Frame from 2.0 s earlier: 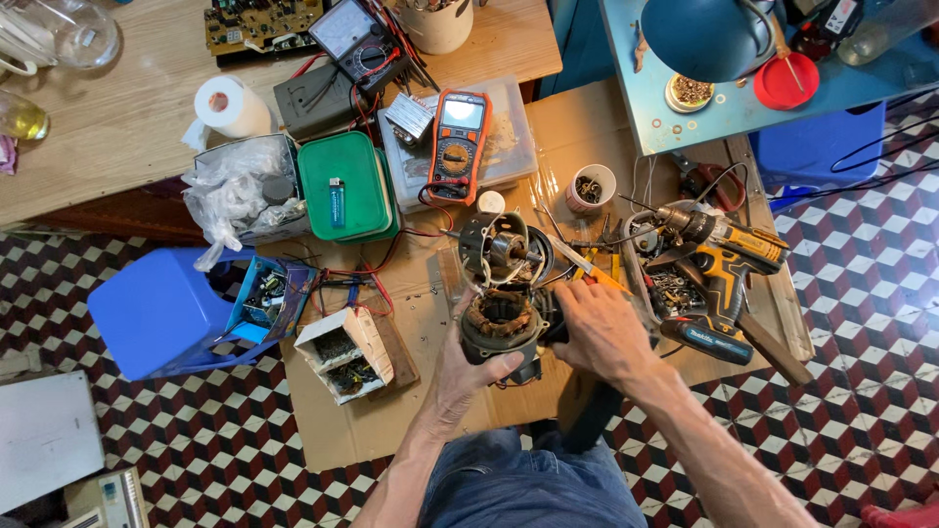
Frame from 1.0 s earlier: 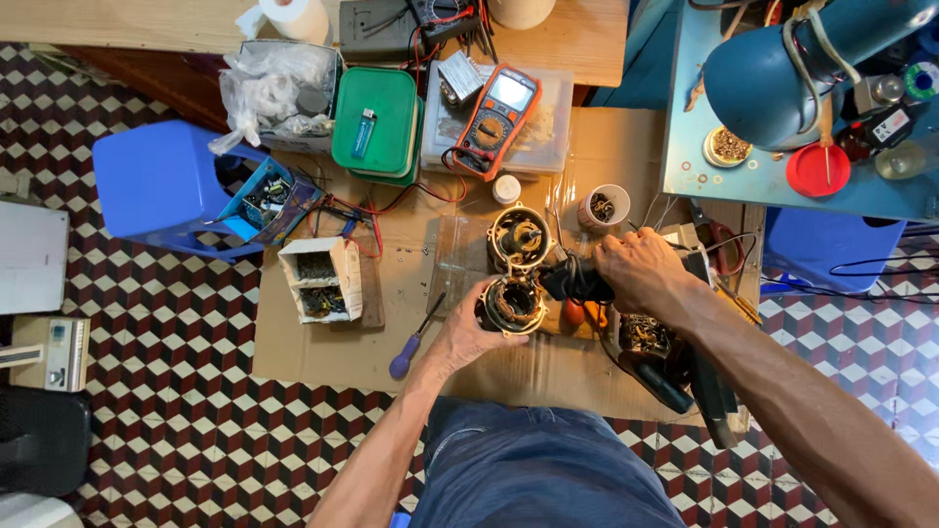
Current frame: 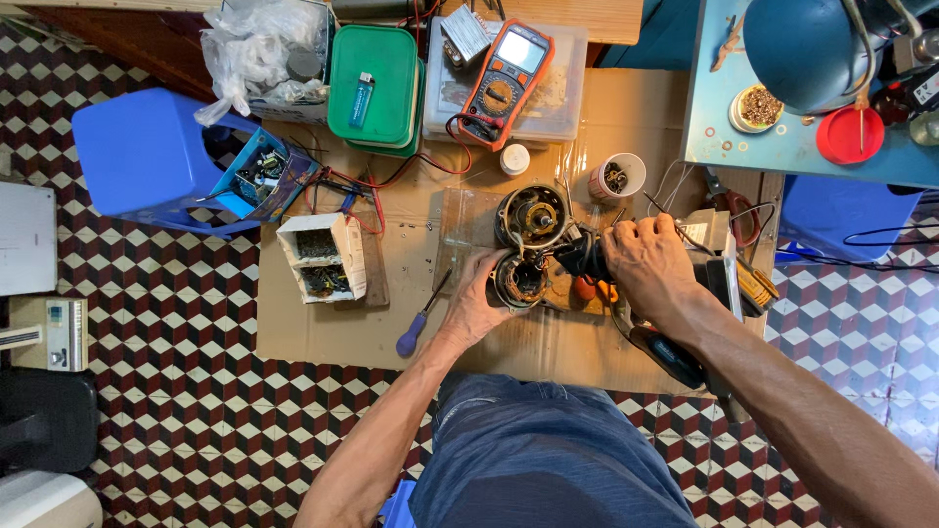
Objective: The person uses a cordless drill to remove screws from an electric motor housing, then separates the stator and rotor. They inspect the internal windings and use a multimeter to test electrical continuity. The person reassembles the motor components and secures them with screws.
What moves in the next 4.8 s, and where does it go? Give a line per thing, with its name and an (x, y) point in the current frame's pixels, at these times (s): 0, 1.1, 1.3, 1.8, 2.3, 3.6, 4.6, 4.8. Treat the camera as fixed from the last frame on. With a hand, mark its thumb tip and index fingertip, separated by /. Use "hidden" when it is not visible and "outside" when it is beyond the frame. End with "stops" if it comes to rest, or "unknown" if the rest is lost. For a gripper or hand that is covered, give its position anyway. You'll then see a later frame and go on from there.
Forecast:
motor body with rotor on a dark stand and base: (628, 264) (626, 265) (605, 285) (608, 281) (624, 270) (651, 274) stops
round stator housing with copper windings: (521, 282) (498, 292) stops
left hand: (527, 313)/(507, 250) (479, 260)/(483, 251) (459, 263)/(462, 257) (524, 292)/(488, 204) (551, 259)/(518, 184) (552, 247)/(534, 188) stops
right hand: (635, 268)/(624, 237) (630, 269)/(613, 237) (605, 286)/(596, 254) (592, 291)/(585, 271) (633, 284)/(598, 245) (541, 244)/(555, 231) (544, 246)/(554, 235) (544, 243)/(557, 239)

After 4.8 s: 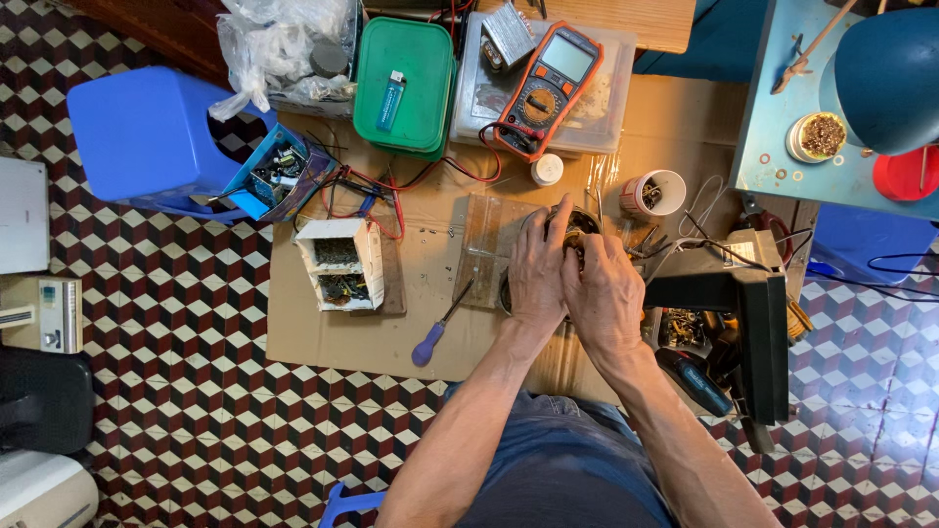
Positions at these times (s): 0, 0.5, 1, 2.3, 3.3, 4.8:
motor body with rotor on a dark stand and base: (678, 290) (678, 290) (680, 291) (685, 291) (666, 296) (657, 288)
tiny dark washer: hidden hidden hidden (585, 259) (689, 275) (684, 278)
left hand: (576, 253)/(563, 197) (577, 252)/(564, 197) (581, 253)/(567, 196) (596, 264)/(570, 195) (560, 273)/(558, 255) (546, 282)/(536, 233)
right hand: (568, 253)/(582, 250) (570, 251)/(585, 252) (572, 258)/(586, 254) (585, 269)/(598, 257) (684, 283)/(699, 273) (682, 287)/(695, 274)

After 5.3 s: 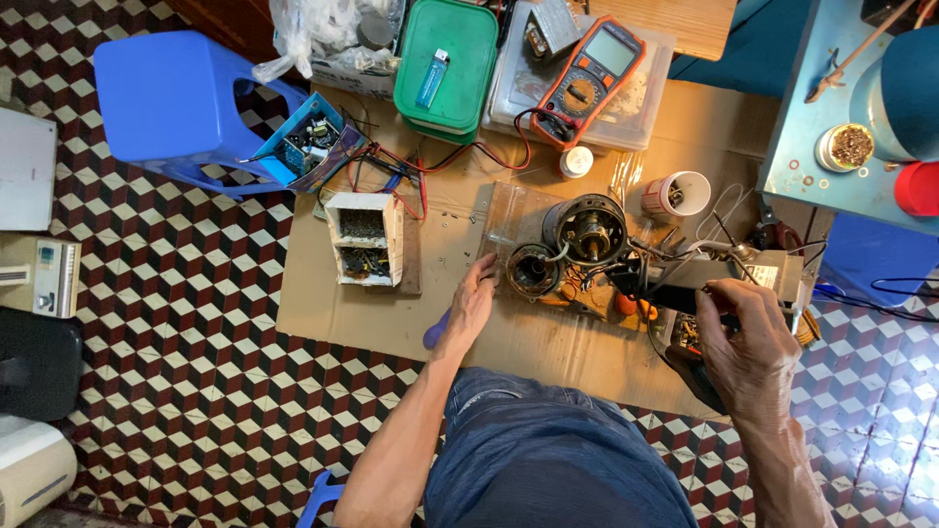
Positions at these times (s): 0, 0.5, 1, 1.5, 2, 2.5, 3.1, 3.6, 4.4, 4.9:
tiny dark washer: (707, 289) outside (787, 207) (771, 204) (777, 207) (770, 201) (757, 205) (785, 215) stops
left hand: (488, 278)/(494, 254) (471, 268)/(462, 239) (780, 201)/(782, 187) (774, 209)/(770, 202) (780, 209)/(778, 200) (764, 209)/(758, 204) (753, 210)/(747, 203) (777, 222)/(778, 213) stops
right hand: (703, 297)/(717, 287) outside (808, 218)/(792, 208) (776, 212)/(761, 208) (783, 214)/(770, 207) (828, 221)/(827, 207) (822, 230)/(815, 220) (813, 229)/(812, 219) (816, 233)/(827, 227) (784, 232)/(783, 220)

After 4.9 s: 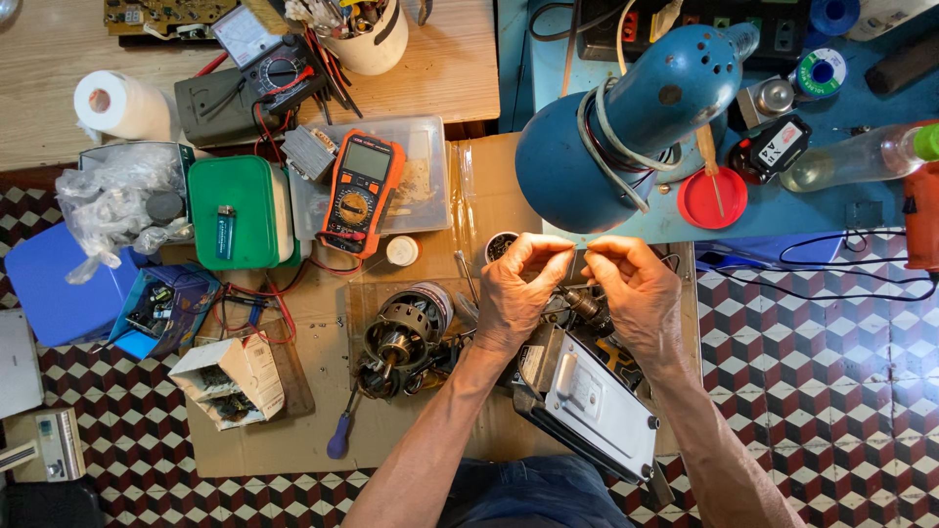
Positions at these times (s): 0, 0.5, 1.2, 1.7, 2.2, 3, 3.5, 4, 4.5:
tiny dark washer: (577, 246) (574, 239) (568, 234) (558, 242) (559, 244) (552, 242) (578, 240) stops
left hand: (567, 254)/(566, 245) (569, 249)/(563, 241) (561, 246)/(556, 241) (553, 249)/(549, 245) (554, 253)/(548, 250) (550, 252)/(544, 246) (569, 249)/(564, 241) stops
right hand: (593, 258)/(591, 245) (580, 254)/(578, 237) (600, 249)/(598, 235) (633, 230)/(636, 228) (645, 223)/(642, 215) (584, 231)/(594, 224) (594, 246)/(603, 236) stops

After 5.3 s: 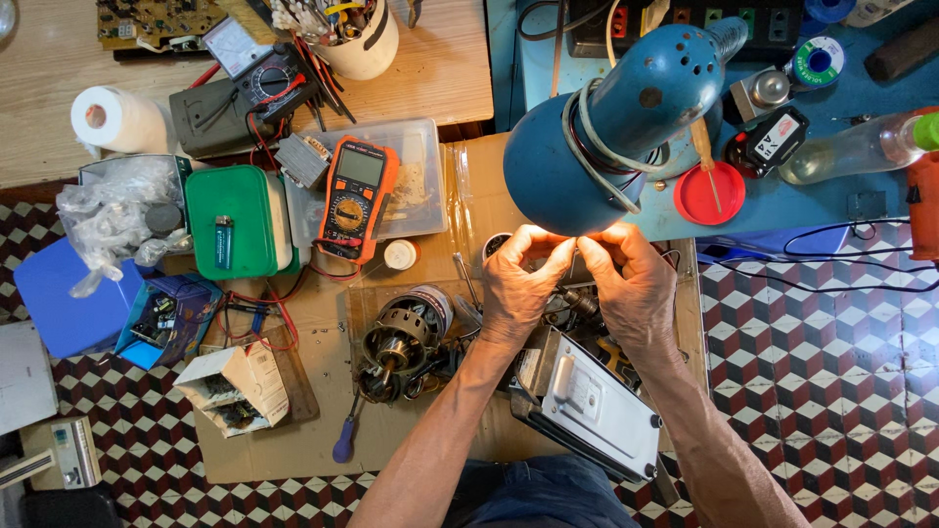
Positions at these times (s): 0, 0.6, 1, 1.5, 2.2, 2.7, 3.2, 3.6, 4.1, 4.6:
tiny dark washer: (575, 238) (581, 238) (579, 241) (577, 240) (574, 240) (549, 240) (538, 238) (545, 233) hidden hidden
left hand: (571, 244)/(563, 239) (570, 248)/(569, 237) (572, 251)/(567, 241) (572, 251)/(565, 242) (570, 251)/(564, 246) (547, 247)/(541, 245) (534, 245)/(529, 242) (541, 240)/(537, 237) (558, 210)/(548, 213) (563, 226)/(559, 212)
right hand: (586, 246)/(590, 239) (591, 239)/(599, 221) (588, 241)/(594, 222) (586, 239)/(590, 223) (585, 238)/(587, 222) (593, 222)/(596, 226) (570, 223)/(570, 222) (571, 225)/(573, 224) (595, 230)/(594, 219) (655, 251)/(658, 246)

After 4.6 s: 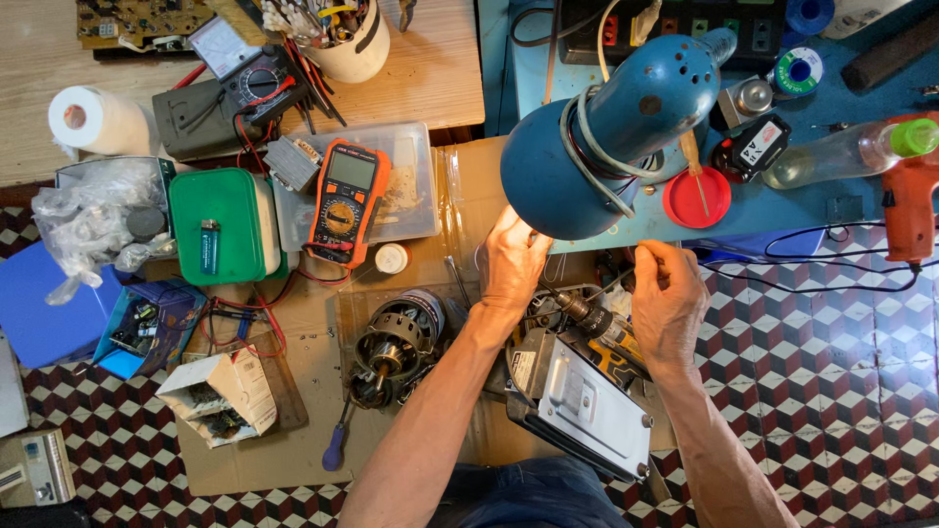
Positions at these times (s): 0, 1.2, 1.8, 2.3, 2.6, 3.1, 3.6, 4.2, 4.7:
tiny dark washer: hidden (561, 241) (552, 242) (527, 240) (529, 243) hidden hidden (562, 247) (560, 247)
left hand: (551, 227)/(548, 213) (556, 241)/(545, 216) (544, 239)/(541, 227) (518, 243)/(521, 243) (520, 246)/(520, 256) (525, 252)/(532, 245) (535, 243)/(542, 245) (541, 244)/(544, 224) (551, 251)/(538, 221)
right hand: (641, 250)/(644, 245) (570, 238)/(562, 233) (578, 246)/(565, 239) (613, 234)/(619, 218) (612, 229)/(617, 224) (611, 246)/(616, 232) (617, 249)/(621, 236) (576, 246)/(571, 238) (566, 247)/(562, 241)

